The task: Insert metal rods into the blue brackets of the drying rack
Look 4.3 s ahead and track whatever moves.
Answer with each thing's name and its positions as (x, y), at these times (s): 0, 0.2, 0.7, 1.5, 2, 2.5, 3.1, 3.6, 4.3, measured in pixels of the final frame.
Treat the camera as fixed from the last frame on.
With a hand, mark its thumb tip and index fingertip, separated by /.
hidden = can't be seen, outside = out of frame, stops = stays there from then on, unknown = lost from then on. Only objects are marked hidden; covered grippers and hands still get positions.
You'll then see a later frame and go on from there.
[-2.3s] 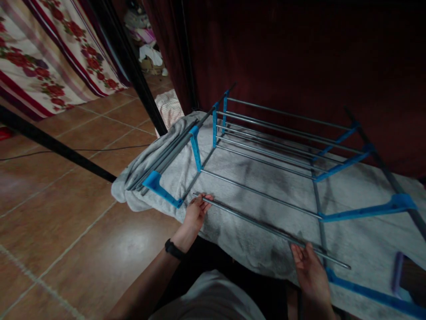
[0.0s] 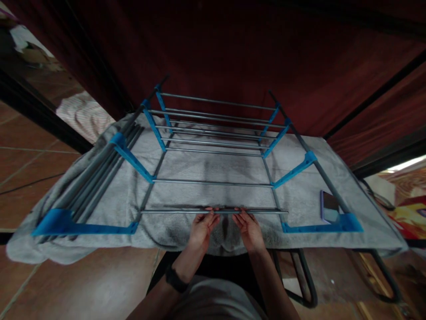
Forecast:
gray metal rod: (216, 212) (213, 210) (200, 204) (223, 201) (214, 210) (212, 210) (213, 210) (217, 211) (221, 211)
left hand: (215, 212)/(211, 211) (220, 212)/(217, 210) (226, 205)/(226, 200) (224, 204)/(228, 197) (212, 214)/(221, 208) (213, 221)/(216, 218) (207, 211)/(205, 211) (212, 212)/(210, 210) (216, 211)/(214, 209)
right hand: (242, 212)/(243, 211) (241, 210)/(241, 211) (239, 201)/(233, 202) (236, 210)/(236, 207) (240, 209)/(240, 207) (245, 208)/(245, 208) (242, 212)/(243, 211) (236, 214)/(238, 214) (237, 211)/(237, 213)

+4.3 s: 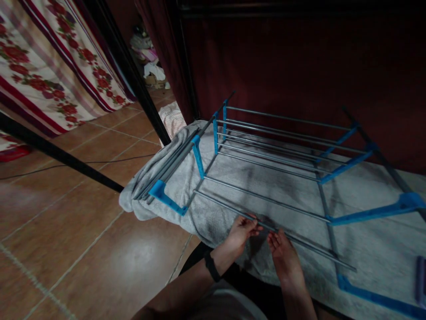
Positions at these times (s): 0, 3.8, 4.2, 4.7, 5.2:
left hand: (259, 222)/(255, 220) (205, 196)/(202, 200) (205, 195)/(201, 202) (206, 194)/(202, 203) (206, 197)/(207, 198)
right hand: (280, 231)/(279, 234) (319, 253)/(318, 247) (315, 256)/(318, 249) unknown

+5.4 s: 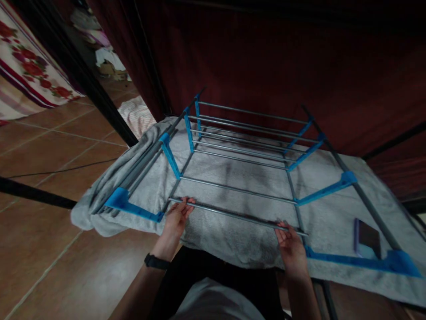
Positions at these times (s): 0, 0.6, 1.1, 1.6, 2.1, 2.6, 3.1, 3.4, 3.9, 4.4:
gray metal rod: (235, 215) (229, 210) (229, 211) (229, 211) (228, 210) (226, 210) (230, 212) (235, 215) (231, 204) (238, 207)
left hand: (187, 202)/(186, 200) (198, 206)/(198, 204) (212, 211)/(210, 207) (216, 212)/(212, 211) (217, 212)/(211, 213) (218, 211)/(215, 210) (216, 209)/(212, 211) (220, 214)/(216, 213) (233, 206)/(232, 205) (223, 203)/(222, 201)
right hand: (288, 226)/(287, 226) (282, 219)/(282, 221) (279, 218)/(279, 221) (275, 222)/(277, 221) (278, 220)/(276, 220) (276, 220)/(275, 222) (281, 221)/(277, 224) (274, 223)/(273, 221) unknown

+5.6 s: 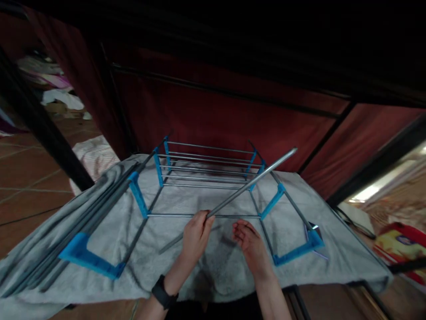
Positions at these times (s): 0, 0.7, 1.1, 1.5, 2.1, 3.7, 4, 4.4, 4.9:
gray metal rod: (218, 208) (225, 228) (226, 230) (222, 234) (210, 244) (221, 246) (221, 245) (222, 242) (218, 241)
left hand: (212, 218)/(213, 218) (214, 235)/(211, 231) (211, 239)/(211, 231) (209, 241)/(208, 236) (206, 250)/(205, 246) (195, 254)/(203, 247) (179, 251)/(186, 243) (155, 246)/(154, 240) (156, 240)/(152, 240)
right hand: (240, 225)/(240, 223) (280, 212)/(278, 209) (295, 213)/(288, 211) (293, 218)/(283, 216) (260, 240)/(261, 240) (269, 238)/(268, 240) (269, 243)/(269, 241) (270, 246)/(271, 241) (267, 243)/(268, 241)

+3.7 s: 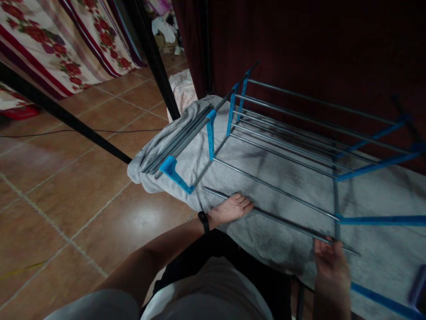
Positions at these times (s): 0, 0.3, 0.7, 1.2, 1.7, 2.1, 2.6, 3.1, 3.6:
gray metal rod: (270, 215) (269, 214) (274, 213) (270, 211) (260, 203) (259, 201) (256, 199) (260, 203) (263, 209)
left hand: (244, 208)/(252, 206) (230, 197)/(237, 194) (214, 184)/(213, 178) (216, 180)/(213, 178) (216, 180)/(212, 181) (218, 185)/(216, 182) (215, 181)/(215, 180) (223, 185)/(221, 182) (225, 187)/(222, 183)
right hand: (335, 243)/(333, 244) (332, 247)/(335, 246) (331, 250)/(338, 247) (331, 247)/(335, 246) (325, 238)/(324, 236) (325, 237)/(324, 233) (334, 241)/(336, 245) (328, 242)/(331, 247) (327, 242)/(328, 244)

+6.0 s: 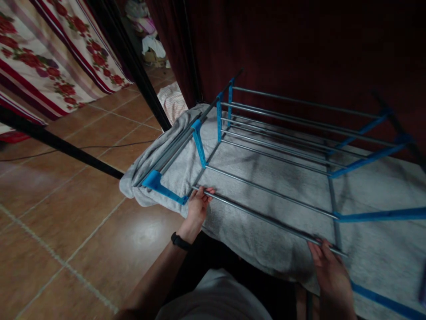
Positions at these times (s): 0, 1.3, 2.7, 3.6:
left hand: (203, 188)/(204, 189) (211, 191)/(213, 190) (227, 201)/(226, 202) (237, 204)/(233, 204)

